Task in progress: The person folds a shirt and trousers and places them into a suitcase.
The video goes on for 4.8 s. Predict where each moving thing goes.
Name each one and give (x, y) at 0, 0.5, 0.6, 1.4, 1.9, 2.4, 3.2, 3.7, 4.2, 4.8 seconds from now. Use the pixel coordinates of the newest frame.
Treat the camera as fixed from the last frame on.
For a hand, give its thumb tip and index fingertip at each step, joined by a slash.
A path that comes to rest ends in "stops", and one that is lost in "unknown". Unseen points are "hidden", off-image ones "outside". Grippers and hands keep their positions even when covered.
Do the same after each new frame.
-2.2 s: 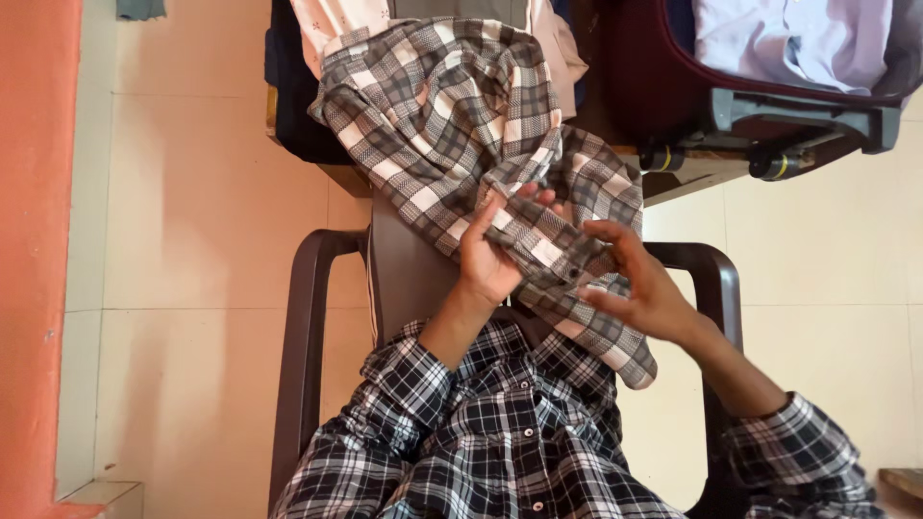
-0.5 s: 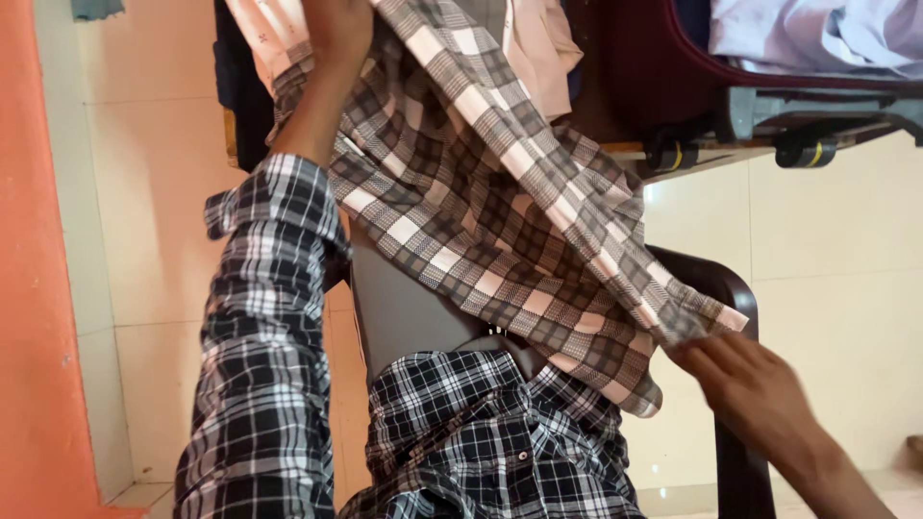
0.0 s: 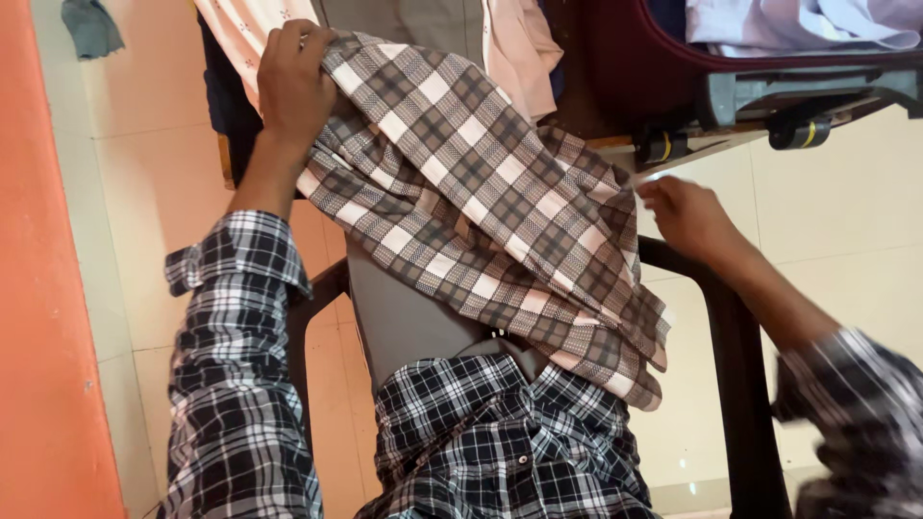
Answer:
brown and white plaid shirt: (469, 209) (472, 210) (471, 208) (489, 204) (490, 213) (485, 225) (454, 225) (474, 226) (475, 233) (395, 182)
left hand: (312, 63)/(331, 31) (309, 79)/(319, 49) (313, 79)/(321, 46) (306, 84)/(315, 61) (403, 75)/(407, 17) (376, 56)/(380, 58) (518, 348)/(514, 352) (575, 335)/(561, 328) (617, 353)/(614, 343) (374, 262)/(429, 240)
right hand: (651, 206)/(641, 195) (654, 193)/(640, 207) (646, 184)/(628, 196) (750, 212)/(751, 193) (739, 223)/(745, 209) (740, 318)/(727, 310) (607, 282)/(616, 245) (642, 294)/(631, 261) (658, 309)/(642, 263) (486, 147)/(495, 173)

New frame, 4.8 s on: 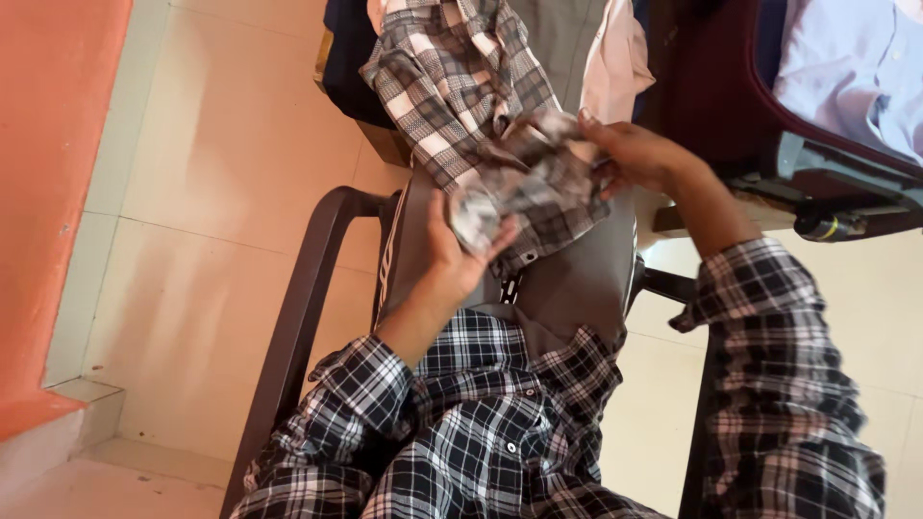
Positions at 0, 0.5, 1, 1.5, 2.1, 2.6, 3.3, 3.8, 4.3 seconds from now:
brown and white plaid shirt: (483, 130) (479, 127) (479, 132) (492, 134) (540, 196) (534, 218) (589, 159) outside (540, 200)
left hand: (436, 195)/(489, 196) (479, 180)/(439, 151) (445, 157)/(405, 150) (477, 165)/(453, 142) (520, 268)/(493, 265) (494, 288)/(478, 284) (533, 116)/(510, 64) (576, 36)/outside (474, 282)/(446, 236)
right hand: (580, 127)/(571, 158) (547, 161)/(555, 111) (536, 154)/(570, 98) (560, 198)/(568, 197) (607, 278)/(598, 283) (587, 310)/(591, 302) (705, 144)/(682, 144) unknown

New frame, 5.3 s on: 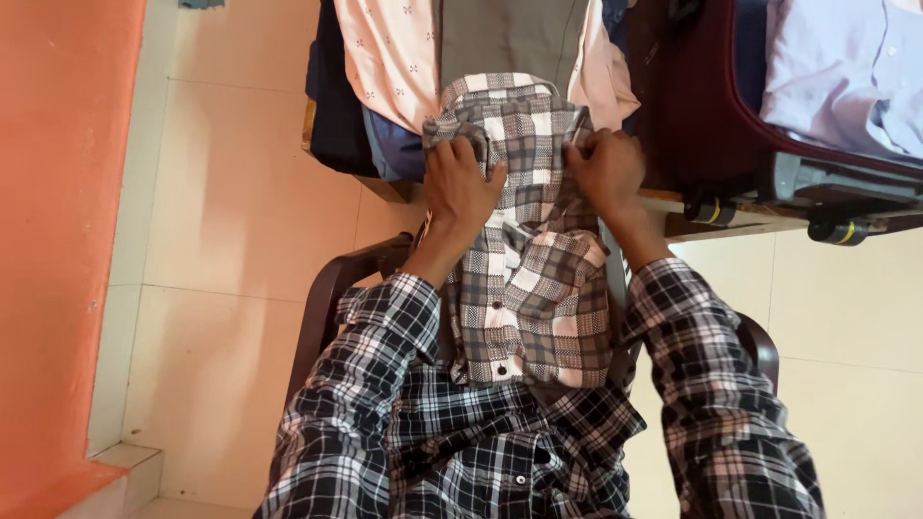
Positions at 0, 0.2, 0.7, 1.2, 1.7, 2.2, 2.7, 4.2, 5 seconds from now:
brown and white plaid shirt: (526, 231) (527, 234) (520, 230) (521, 243) (519, 254) (513, 246) (534, 153) (544, 179) (535, 216)
left hand: (498, 167)/(466, 153) (488, 166)/(466, 157) (506, 188)/(479, 145) (499, 238)/(495, 221) (480, 308)/(439, 274) (479, 316)/(471, 310) (425, 130)/(444, 148) (443, 200)/(504, 185) (454, 197)/(484, 197)
right hand: (570, 145)/(591, 150) (580, 138)/(590, 144) (541, 168)/(546, 147) (565, 254)/(564, 233) (577, 263)/(597, 232) (580, 362)/(562, 323) (594, 95)/(605, 48) (589, 193)/(579, 183) (629, 199)/(607, 206)

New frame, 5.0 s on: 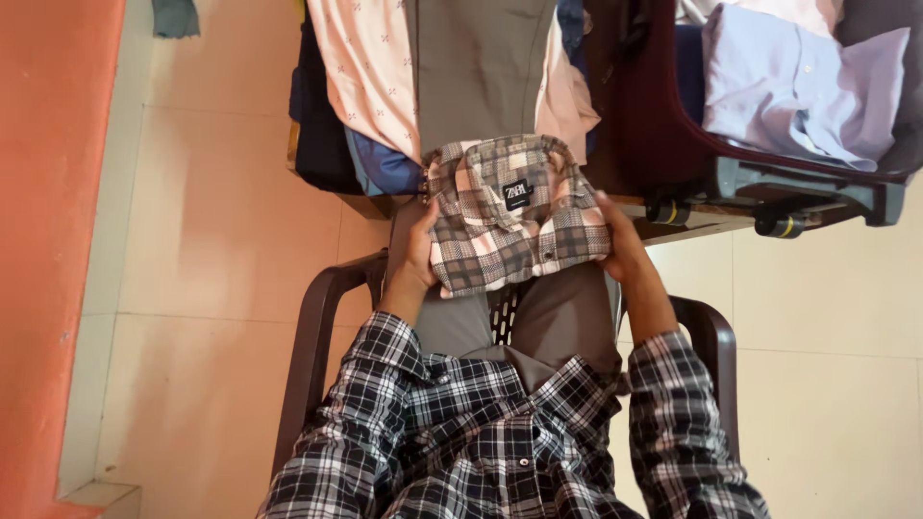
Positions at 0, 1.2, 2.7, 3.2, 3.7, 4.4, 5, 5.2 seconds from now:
brown and white plaid shirt: (513, 216) (785, 79) hidden (842, 16) (820, 4) stops
grey-brown trousers: (479, 69) (479, 69) (479, 69) (479, 69) (497, 34) (488, 38) (490, 86) (491, 154)
left hand: (435, 202)/(464, 201) (680, 15)/(692, 32) unknown
right hand: (600, 197)/(581, 205) (863, 97)/(859, 85) unknown

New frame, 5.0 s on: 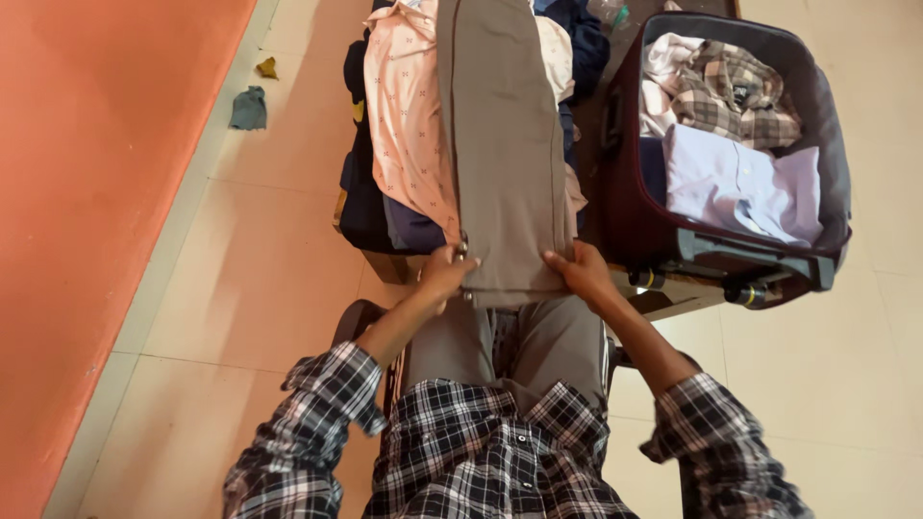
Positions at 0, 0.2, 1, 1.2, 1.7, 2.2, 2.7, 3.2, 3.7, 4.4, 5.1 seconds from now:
grey-brown trousers: (505, 144) (504, 188) (510, 221) (508, 221) (514, 223) (511, 218) (509, 215) (512, 211) (511, 222) (513, 213) (517, 217)
left hand: (476, 263)/(471, 258) (492, 331)/(489, 323) (515, 374)/(521, 362) (514, 372)/(519, 354) (506, 362)/(501, 363) (513, 378)/(508, 363) (510, 380)/(501, 363) (496, 379)/(500, 375) (493, 347)/(495, 356) (470, 334)/(507, 301) (466, 321)/(497, 306)
right hand: (547, 253)/(548, 257) (561, 319)/(570, 325) (508, 396)/(524, 348) (528, 368)/(530, 349) (593, 351)/(585, 327) (529, 383)/(528, 366) (520, 380)/(528, 371) (509, 397)/(509, 375) (525, 417)/(515, 356) (583, 350)/(574, 334) (571, 404)/(565, 386)

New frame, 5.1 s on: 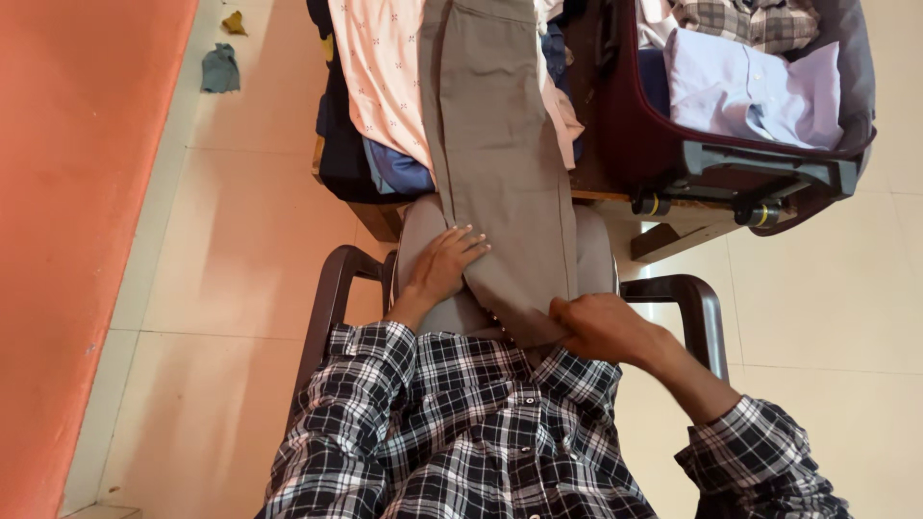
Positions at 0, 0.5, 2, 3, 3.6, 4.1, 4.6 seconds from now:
grey-brown trousers: (502, 151) (495, 118) (496, 120) (495, 139) (502, 153) (502, 158) (497, 164)
left hand: (455, 264)/(487, 246) (474, 215)/(474, 219) (493, 207)/(458, 181) (473, 266)/(450, 240) (469, 245)/(452, 245) (470, 250)/(449, 236) (475, 277)/(477, 263)
right hand: (568, 334)/(561, 316) (554, 109)/(570, 78) (549, 207)/(558, 204) (556, 279)/(557, 237) (573, 247)/(579, 224) (573, 255)/(572, 236) (556, 263)/(552, 248)

